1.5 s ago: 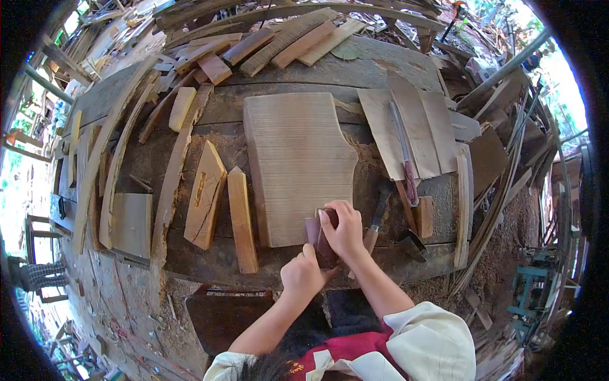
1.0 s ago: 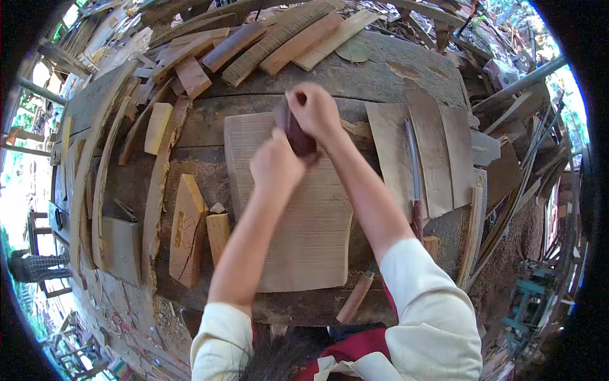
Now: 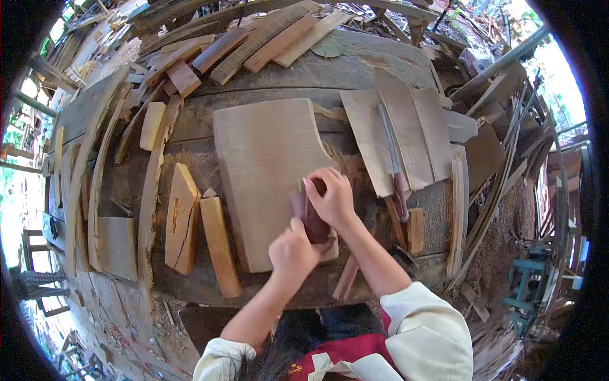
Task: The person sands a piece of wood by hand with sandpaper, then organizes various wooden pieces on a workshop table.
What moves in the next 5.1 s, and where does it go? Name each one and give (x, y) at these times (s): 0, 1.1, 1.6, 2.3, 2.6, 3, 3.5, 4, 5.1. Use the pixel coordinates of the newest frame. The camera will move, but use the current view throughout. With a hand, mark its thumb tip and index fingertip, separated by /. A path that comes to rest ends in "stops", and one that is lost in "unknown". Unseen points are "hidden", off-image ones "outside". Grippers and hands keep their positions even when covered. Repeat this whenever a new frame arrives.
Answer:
purple sandpaper wrapped on a block: (311, 212) (317, 271) (289, 119) (282, 268) (280, 236) (271, 99) (259, 224) (257, 200) (245, 260)
left hand: (333, 243)/(301, 233) (337, 297)/(307, 288) (307, 144)/(277, 135) (300, 294)/(271, 284) (301, 265)/(270, 254) (279, 120)/(257, 111) (279, 253)/(250, 241) (278, 227)/(249, 217) (268, 284)/(239, 277)
right hand: (309, 182)/(313, 180) (320, 243)/(327, 241) (286, 89)/(292, 91) (283, 239)/(289, 237) (279, 203)/(286, 202) (272, 70)/(277, 75) (261, 193)/(266, 191) (257, 166)/(262, 166) (236, 229)/(242, 224)

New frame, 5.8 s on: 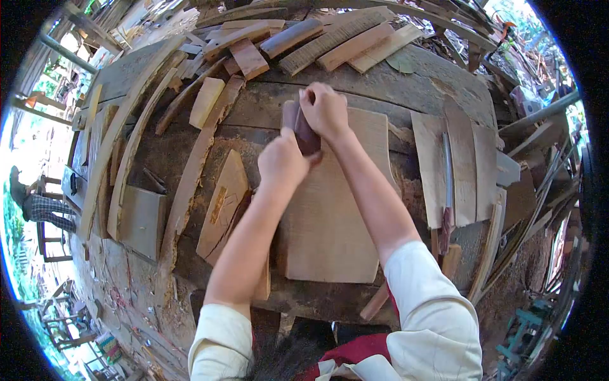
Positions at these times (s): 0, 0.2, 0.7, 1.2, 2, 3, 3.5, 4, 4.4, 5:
purple sandpaper wrapped on a block: (303, 129) (313, 213) (318, 244) (324, 118) (345, 234) (363, 281) (374, 129) (380, 219) (366, 271) (362, 252)
left hand: (317, 157)/(288, 144) (332, 247)/(300, 232) (335, 274)/(306, 262) (341, 144)/(312, 133) (359, 266)/(333, 252) (371, 309)/(350, 296) (388, 156)/(362, 137) (388, 252)/(367, 236) (372, 302)/(347, 287) (347, 316)/(330, 289)
right hand: (303, 93)/(307, 97) (314, 180)/(320, 181) (319, 212)/(326, 211) (325, 84)/(331, 89) (353, 203)/(357, 201) (374, 257)/(381, 255) (379, 93)/(383, 96) (388, 189)/(394, 186) (374, 257)/(387, 244) (386, 281)/(403, 257)

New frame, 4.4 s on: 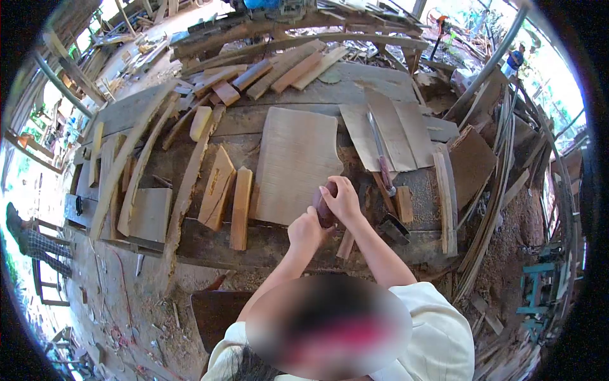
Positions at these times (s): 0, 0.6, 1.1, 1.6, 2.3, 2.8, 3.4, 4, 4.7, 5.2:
purple sandpaper wrapped on a block: (324, 206) (317, 193) stops
long knife with reddish handle: (381, 153) (381, 153) (381, 153) (381, 153) (381, 153) (381, 153) (381, 153) (382, 149) (365, 170) (369, 189)
left hand: (336, 227)/(312, 217) (315, 235)/(299, 219) (257, 309)/(256, 308) (245, 261)/(268, 263) (158, 376)/(222, 364) (271, 292)/(259, 297) (273, 224)/(262, 228) (249, 208)/(246, 210) (176, 270)/(181, 265) (194, 287)/(196, 280)
right hand: (323, 187)/(331, 179) (338, 203)/(347, 187) (355, 247)/(355, 244) (370, 218)/(376, 224) (392, 195)/(395, 200) (382, 207)/(383, 208) (394, 169)/(399, 169) (385, 167)/(391, 165) (371, 203)/(380, 203) (365, 204)/(381, 198)

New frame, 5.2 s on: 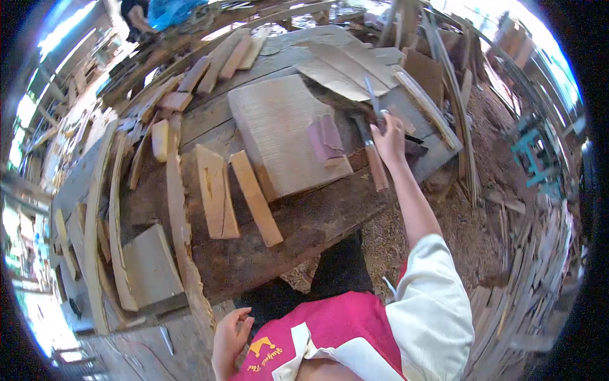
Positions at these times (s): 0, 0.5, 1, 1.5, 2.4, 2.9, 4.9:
hooked blade tool with wooden handle: (371, 150) (369, 145) (383, 135) (395, 157) (385, 156) (371, 153) (317, 194)
long plank with ragged bark edge: (181, 224) (181, 224) (190, 224) (164, 239) (93, 228) (159, 232) (159, 209)
left hand: (251, 319)/(246, 311) (208, 317)/(203, 311) (209, 325)/(199, 323) (166, 348)/(153, 329) (61, 354)/(53, 333) (144, 345)/(148, 341) unknown
right hand: (374, 127)/(386, 113) (369, 174)/(380, 159) (400, 148)/(412, 134) (407, 124)/(423, 107) (389, 135)/(391, 133) (367, 131)/(369, 133) (374, 274)/(374, 275)

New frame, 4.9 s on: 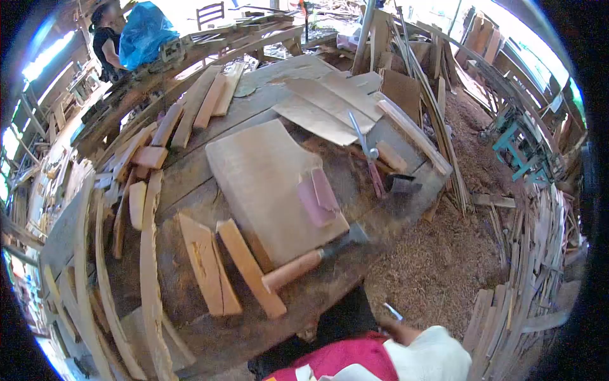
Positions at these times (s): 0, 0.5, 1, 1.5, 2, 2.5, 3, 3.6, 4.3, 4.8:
T-shaped mortise-and-tenon wood piece: (143, 154) (143, 154) (143, 154) (143, 154) (143, 154) (143, 154) (142, 154) (132, 150) (154, 212) (105, 238)
right hand: (377, 307)/(377, 308) (391, 298)/(391, 299) (394, 288)/(394, 291) (389, 273)/(389, 277) (418, 181)/(417, 186) (371, 170)/(372, 167) (387, 207)/(386, 201) (415, 220)/(413, 216) (409, 238)/(405, 233) (407, 245)/(403, 240)

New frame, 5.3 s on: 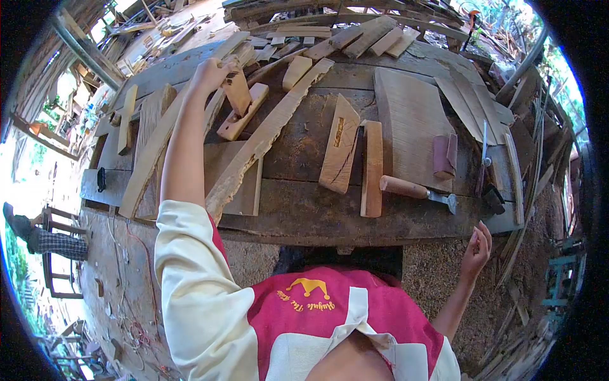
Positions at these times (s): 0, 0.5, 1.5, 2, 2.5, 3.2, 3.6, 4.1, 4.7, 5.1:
T-shaped mortise-and-tenon wood piece: (240, 102) (240, 99) (208, 92) (225, 98) (242, 92) (252, 98) (254, 98) (257, 94) (256, 92) (250, 87)
left hand: (233, 65)/(222, 71) (221, 64)/(217, 71) (178, 96)/(187, 89) (167, 79)/(175, 84) (226, 47)/(215, 49) (248, 61)/(233, 61) (251, 63)/(234, 63) (255, 65)/(239, 66) (255, 47)/(239, 48) (246, 45)/(232, 48)
right hand: (476, 233)/(475, 229) (475, 241)/(474, 235) (466, 236)/(464, 230) (465, 236)/(463, 231) (465, 238)/(463, 233) (458, 231)/(457, 227) (451, 234)/(449, 231) (456, 234)/(455, 230) (439, 214)/(459, 215) (436, 213)/(456, 214)

